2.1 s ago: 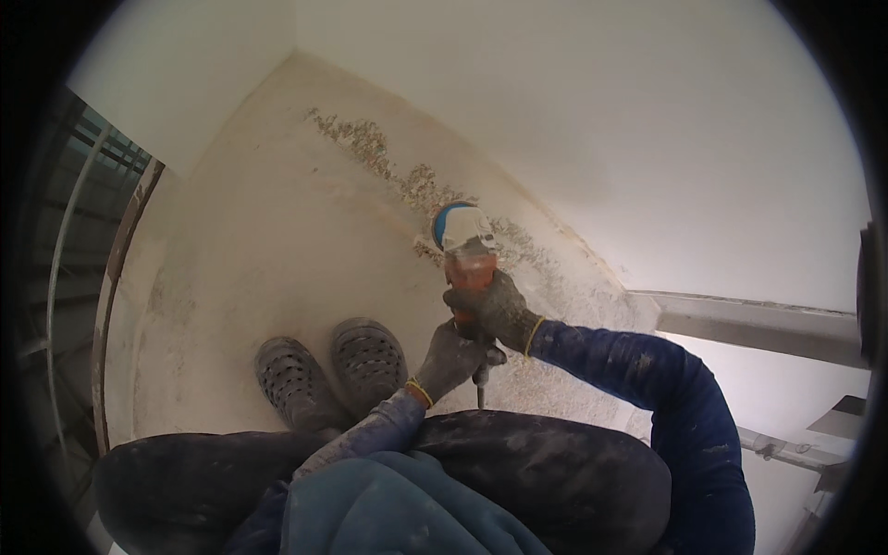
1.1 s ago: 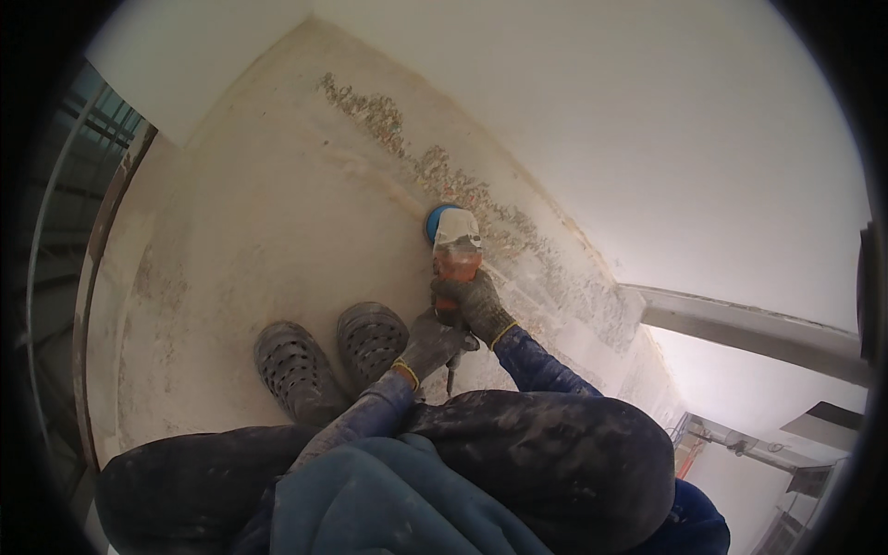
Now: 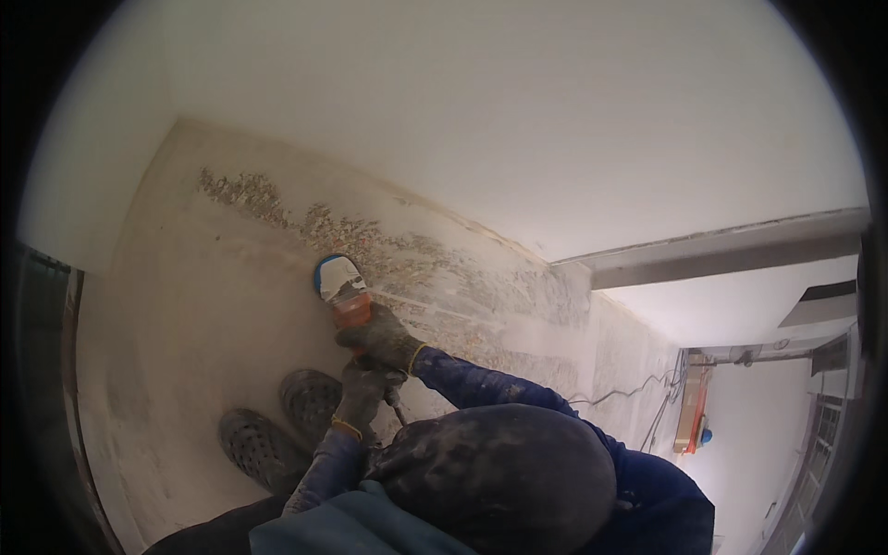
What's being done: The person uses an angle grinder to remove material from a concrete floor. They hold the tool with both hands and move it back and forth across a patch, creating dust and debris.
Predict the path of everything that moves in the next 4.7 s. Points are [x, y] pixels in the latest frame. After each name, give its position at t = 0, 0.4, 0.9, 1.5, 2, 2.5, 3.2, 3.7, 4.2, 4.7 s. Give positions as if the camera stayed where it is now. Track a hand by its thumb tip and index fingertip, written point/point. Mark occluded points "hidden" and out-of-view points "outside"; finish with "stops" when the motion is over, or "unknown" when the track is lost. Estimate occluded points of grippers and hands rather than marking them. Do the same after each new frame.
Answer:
orange angle grinder with blue disc: [350, 304] [350, 305] [348, 311] [333, 311] [340, 310] [344, 306] [375, 310] [368, 308] [363, 307] [359, 308]
left hand: [394, 367]/[394, 362] [391, 370]/[390, 365] [386, 379]/[381, 361] [380, 374]/[371, 356] [386, 373]/[378, 358] [389, 374]/[385, 368] [399, 373]/[391, 360] [409, 380]/[399, 370] [409, 380]/[401, 372] [408, 378]/[395, 362]
right hand: [341, 338]/[347, 323] [342, 344]/[347, 330] [404, 275]/[402, 252] [385, 209]/[417, 209] [424, 291]/[421, 289] [347, 337]/[351, 326] [360, 342]/[366, 327] [356, 342]/[361, 326] [353, 341]/[357, 328] [349, 343]/[354, 328]

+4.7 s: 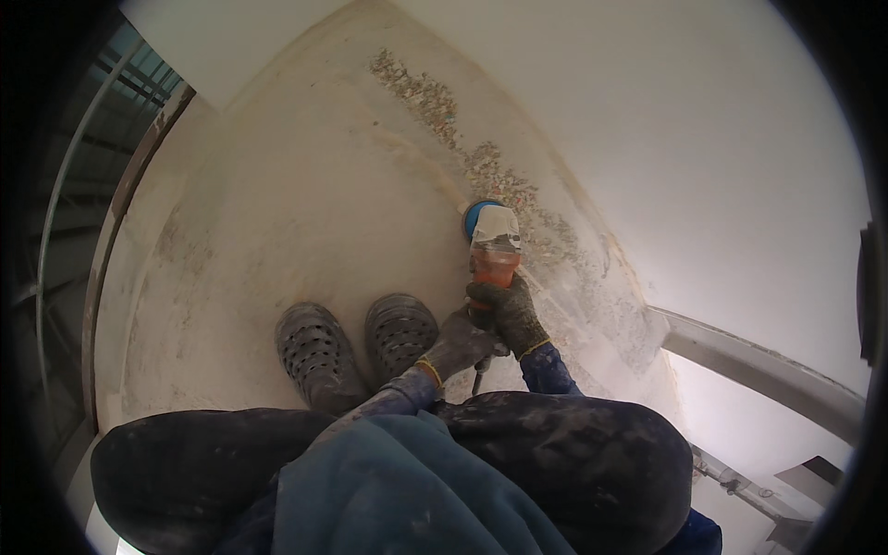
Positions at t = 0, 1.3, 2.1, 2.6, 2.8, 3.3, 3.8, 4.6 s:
orange angle grinder with blue disc: [494, 259] [491, 258] [499, 266] [495, 265] [498, 267] [493, 262] [494, 257] [516, 270]
left hand: [507, 346]/[497, 325] [506, 348]/[496, 324] [507, 352]/[499, 331] [503, 351]/[495, 334] [506, 352]/[498, 341] [506, 344]/[495, 339] [504, 345]/[497, 333] [516, 359]/[506, 343]
right hand: [473, 287]/[478, 275] [468, 288]/[477, 272] [476, 292]/[483, 279] [473, 288]/[479, 276] [477, 292]/[480, 281] [472, 290]/[478, 275] [473, 287]/[477, 274] [495, 295]/[498, 284]

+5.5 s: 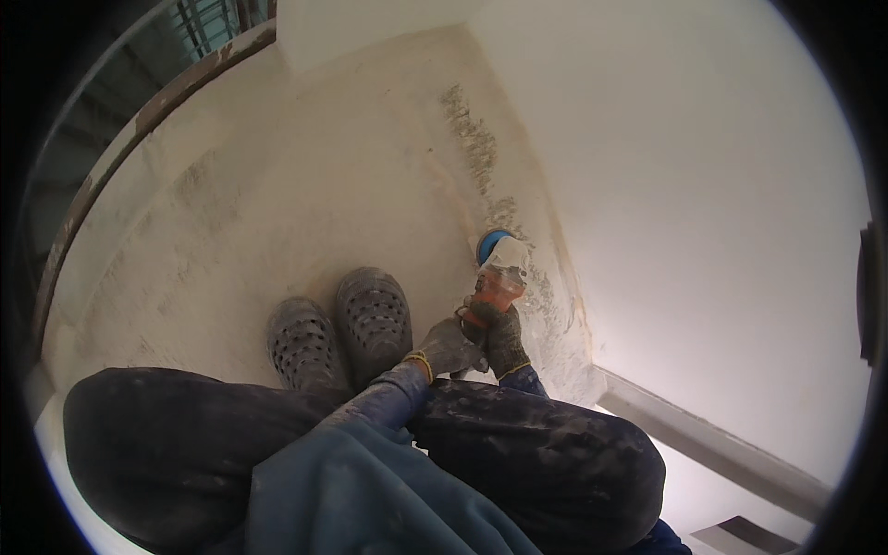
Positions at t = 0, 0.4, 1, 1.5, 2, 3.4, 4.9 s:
orange angle grinder with blue disc: [498, 283] [491, 282] [490, 281] [489, 281] [493, 288] [474, 286] [472, 281]
left hand: [482, 362]/[470, 337] [478, 357]/[469, 350] [482, 360]/[472, 353] [482, 360]/[472, 350] [476, 369]/[465, 346] [462, 364]/[459, 353] [458, 360]/[459, 349]
right hand: [477, 304]/[479, 292] [473, 299]/[472, 290] [471, 299]/[470, 293] [469, 295]/[469, 289] [470, 302]/[471, 296] [451, 300]/[455, 295] [450, 296]/[453, 292]

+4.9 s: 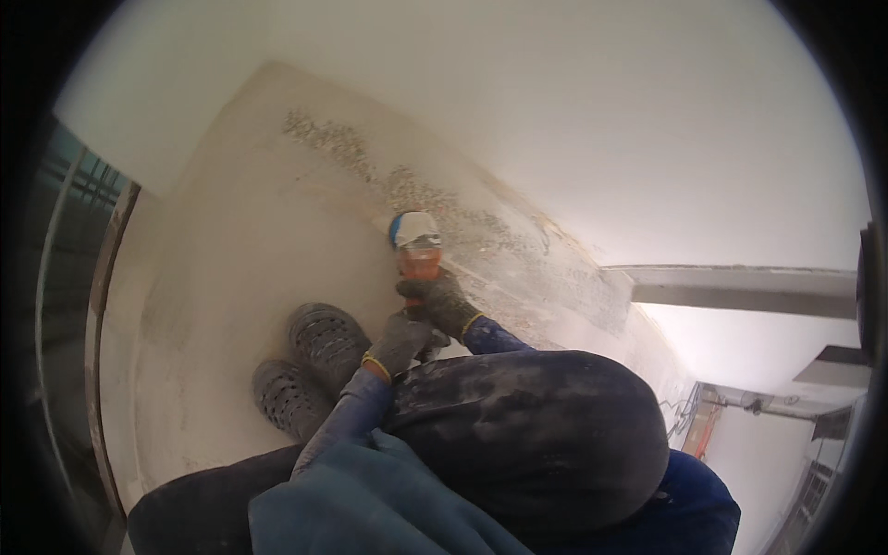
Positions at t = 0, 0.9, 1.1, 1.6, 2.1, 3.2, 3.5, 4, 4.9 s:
right hand: [401, 286]/[407, 279] [405, 316]/[399, 295] [405, 310]/[405, 288] [404, 295]/[409, 282] [401, 293]/[407, 282] [399, 292]/[403, 280] [396, 289]/[402, 276] [399, 294]/[401, 279] [410, 281]/[414, 275]

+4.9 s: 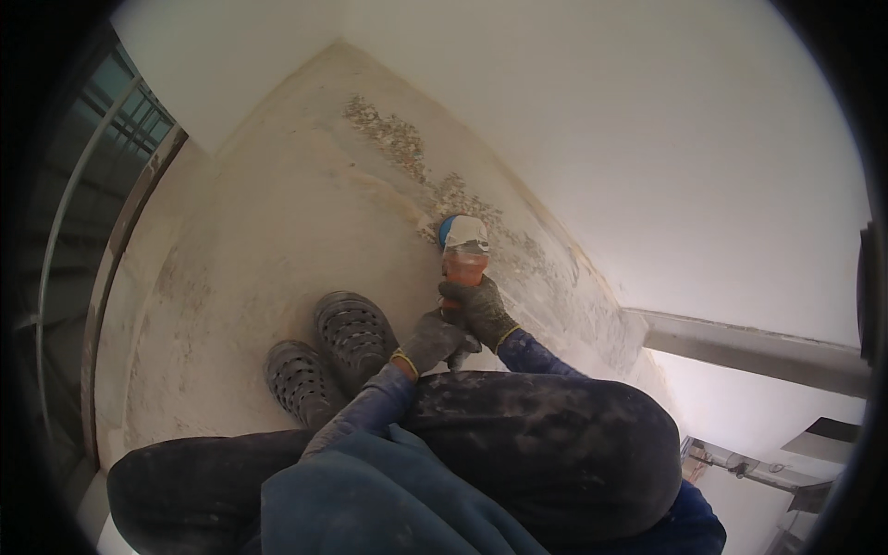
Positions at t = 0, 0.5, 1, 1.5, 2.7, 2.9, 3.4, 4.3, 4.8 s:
right hand: [443, 287]/[446, 282] [444, 278]/[446, 269] [437, 276]/[439, 268] [441, 279]/[444, 271] [444, 277]/[448, 267] [436, 276]/[439, 264] [436, 278]/[440, 270] [439, 282]/[444, 273] [450, 285]/[453, 277]

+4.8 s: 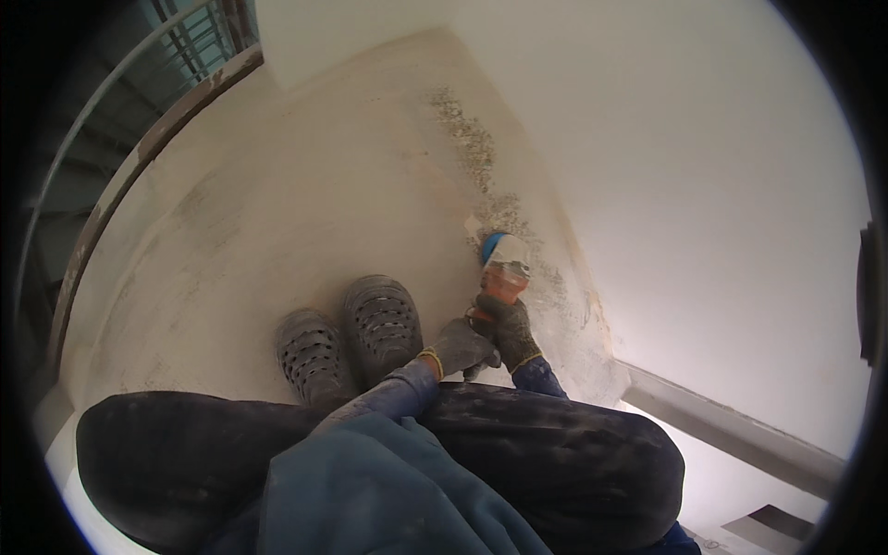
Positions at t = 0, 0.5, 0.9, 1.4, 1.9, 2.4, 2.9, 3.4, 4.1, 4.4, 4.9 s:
orange angle grinder with blue disc: [502, 280] [491, 267] [497, 269] [498, 271] [485, 260] [494, 269] [486, 260] [485, 259] [499, 272] stops
left hand: [496, 361]/[483, 356] [495, 350]/[484, 342] [496, 347]/[485, 339] [499, 348]/[486, 345] [497, 339]/[487, 336] [499, 348]/[488, 342] [498, 340]/[488, 336] [498, 340]/[487, 337] [498, 355]/[484, 341] stops
right hand: [481, 298]/[483, 290] [471, 290]/[474, 282] [474, 288]/[478, 281] [475, 289]/[478, 282] [466, 282]/[469, 274] [472, 288]/[476, 281] [465, 283]/[469, 272] [466, 281]/[469, 272] [477, 292]/[482, 282] [474, 294]/[478, 286] [472, 293]/[475, 284]

